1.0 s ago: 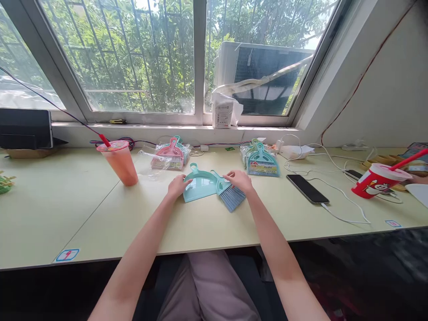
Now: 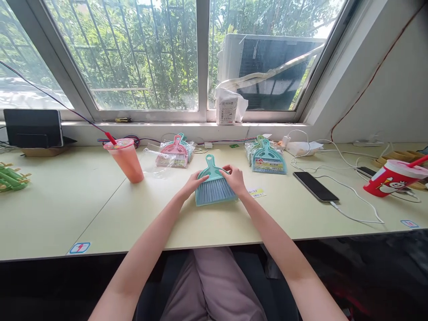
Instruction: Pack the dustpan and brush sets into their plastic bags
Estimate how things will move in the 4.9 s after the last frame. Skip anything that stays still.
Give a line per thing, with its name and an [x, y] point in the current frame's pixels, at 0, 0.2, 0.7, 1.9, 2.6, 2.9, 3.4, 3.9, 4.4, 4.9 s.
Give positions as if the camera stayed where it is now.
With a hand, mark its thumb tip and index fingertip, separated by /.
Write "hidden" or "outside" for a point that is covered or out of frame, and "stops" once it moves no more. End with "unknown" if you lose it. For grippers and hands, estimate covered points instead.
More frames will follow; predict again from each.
teal dustpan: [214, 185] [213, 185] [212, 191] [196, 168] [201, 170] [201, 170] [203, 172] [205, 170] [206, 172] [209, 170]
teal hand brush: [214, 183] [213, 184] [212, 188] [195, 167] [200, 169] [201, 169] [203, 172] [205, 170] [206, 171] [208, 169]
colorful paper label: [256, 193] [256, 193] [256, 193] [256, 193] [230, 184] [229, 179] [232, 181] [228, 183] [232, 186] [214, 187]
left hand: [209, 175]/[210, 173] [209, 177]/[208, 172] [210, 177]/[212, 177] [191, 173]/[184, 165] [192, 175]/[188, 168] [195, 177]/[188, 168] [194, 176]/[190, 168] [197, 177]/[193, 167] [193, 171]/[193, 169] [197, 172]/[197, 165]
right hand: [219, 170]/[220, 170] [219, 171]/[222, 165] [213, 178]/[214, 179] [240, 188]/[240, 181] [231, 185]/[232, 181] [231, 180]/[230, 177] [234, 182]/[237, 177] [238, 184]/[236, 177] [239, 187]/[237, 176] [219, 175]/[214, 174]

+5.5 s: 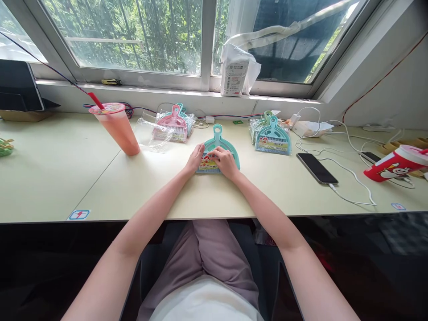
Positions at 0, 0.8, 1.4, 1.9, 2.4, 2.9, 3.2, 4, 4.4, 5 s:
teal dustpan: [219, 153] [209, 141] [210, 140] [211, 139] [221, 140] [221, 142] [220, 142] [219, 143] [213, 146] [213, 147]
teal hand brush: [218, 148] [208, 137] [209, 137] [210, 136] [219, 137] [219, 140] [219, 140] [217, 140] [211, 144] [211, 144]
colorful paper label: [210, 163] [212, 151] [213, 151] [215, 148] [222, 147] [222, 148] [222, 148] [220, 149] [217, 152] [219, 153]
clear plastic bag: [154, 136] [154, 136] [154, 136] [154, 136] [152, 136] [165, 149] [166, 151] [171, 141] [164, 138] [165, 135]
left hand: [205, 146]/[208, 145] [204, 145]/[197, 135] [202, 145]/[194, 136] [205, 146]/[194, 138] [172, 147]/[170, 136] [182, 151]/[183, 147] [184, 149]/[187, 148] [183, 149]/[193, 148] [177, 150]/[186, 146] [177, 149]/[184, 135]
right hand: [213, 156]/[207, 155] [222, 149]/[225, 146] [224, 147]/[226, 144] [215, 152]/[217, 149] [224, 149]/[226, 146] [223, 150]/[226, 147] [222, 150]/[225, 148] [222, 150]/[224, 146] [220, 152]/[220, 148] [221, 152]/[220, 148]

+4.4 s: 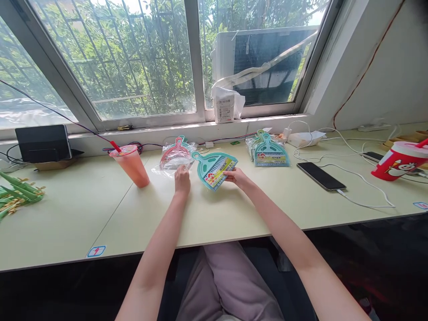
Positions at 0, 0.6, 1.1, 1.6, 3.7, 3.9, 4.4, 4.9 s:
teal dustpan: [215, 169] [215, 170] [217, 173] [218, 173] [209, 173] [215, 165] [210, 175] [212, 168]
teal hand brush: [213, 167] [213, 167] [215, 170] [216, 171] [207, 169] [214, 162] [207, 173] [210, 166]
clear plastic bag: [171, 168] [172, 165] [179, 161] [184, 158] [195, 146] [184, 148] [190, 147] [203, 148]
left hand: [183, 177]/[191, 172] [183, 176]/[188, 162] [183, 177]/[191, 174] [183, 176]/[189, 163] [184, 160]/[186, 154] [176, 160]/[173, 152] [175, 159]/[175, 152] [197, 165]/[192, 153]

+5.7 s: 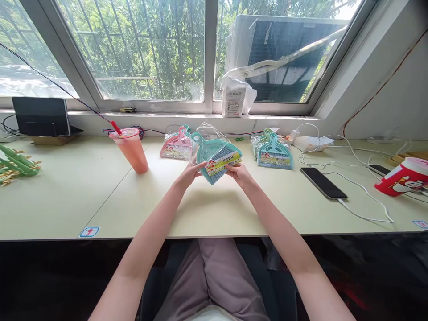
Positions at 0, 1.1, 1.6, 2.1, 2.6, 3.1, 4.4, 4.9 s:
teal dustpan: [217, 157] [224, 157] [223, 155] [223, 152] [227, 149] [224, 154] [213, 160] [213, 163]
teal hand brush: [217, 154] [223, 156] [222, 153] [223, 150] [227, 147] [223, 152] [212, 158] [213, 162]
colorful paper label: [223, 163] [226, 166] [226, 162] [226, 162] [230, 158] [227, 163] [214, 164] [214, 166]
clear plastic bag: [213, 143] [223, 149] [221, 146] [224, 146] [229, 146] [224, 152] [212, 163] [212, 165]
left hand: [210, 163]/[208, 151] [222, 176]/[218, 160] [223, 178]/[221, 162] [215, 163]/[216, 154] [223, 166]/[221, 161] [222, 168]/[218, 162] [203, 168]/[206, 162] [207, 165]/[209, 163]
right hand: [224, 165]/[225, 162] [235, 158]/[233, 158] [230, 161]/[232, 155] [230, 160]/[234, 155] [233, 159]/[238, 153] [232, 160]/[234, 155] [231, 163]/[229, 159] [231, 159]/[231, 162]

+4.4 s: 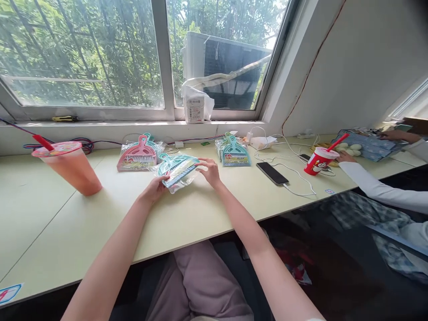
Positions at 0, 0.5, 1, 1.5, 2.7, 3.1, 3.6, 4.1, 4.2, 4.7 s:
clear plastic bag: [178, 172] [179, 174] [181, 174] [184, 172] [182, 166] [184, 165] [181, 165] stops
left hand: [170, 178]/[172, 172] [173, 175]/[175, 173] [180, 185]/[178, 178] [182, 186]/[180, 174] [168, 177]/[163, 168] [174, 172]/[164, 166] [178, 177]/[169, 172] stops

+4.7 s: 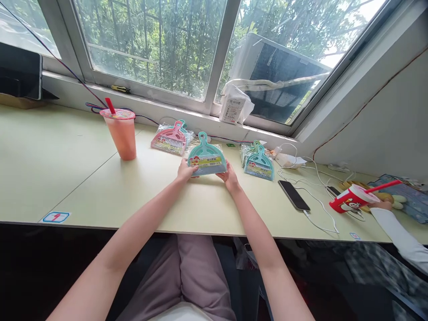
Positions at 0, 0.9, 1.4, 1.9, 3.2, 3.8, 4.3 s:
teal dustpan: [206, 156] [231, 162] [225, 154] stops
teal hand brush: [206, 153] [231, 161] [225, 153] stops
colorful paper label: [207, 161] [230, 164] [224, 156] [228, 158] stops
clear plastic bag: [206, 157] [231, 163] [225, 154] stops
bagged pink dustpan and brush set: [170, 139] [170, 139] [170, 139] [169, 141] [198, 161] stops
left hand: [200, 167]/[191, 160] [181, 159]/[184, 159] [185, 163]/[189, 163] [176, 160]/[180, 160] [190, 155]/[193, 154] stops
right hand: [224, 163]/[221, 161] [229, 166]/[230, 164] [228, 158]/[225, 163] [181, 149]/[182, 157] [217, 163]/[216, 165] [201, 175]/[199, 166] [203, 175]/[202, 176]

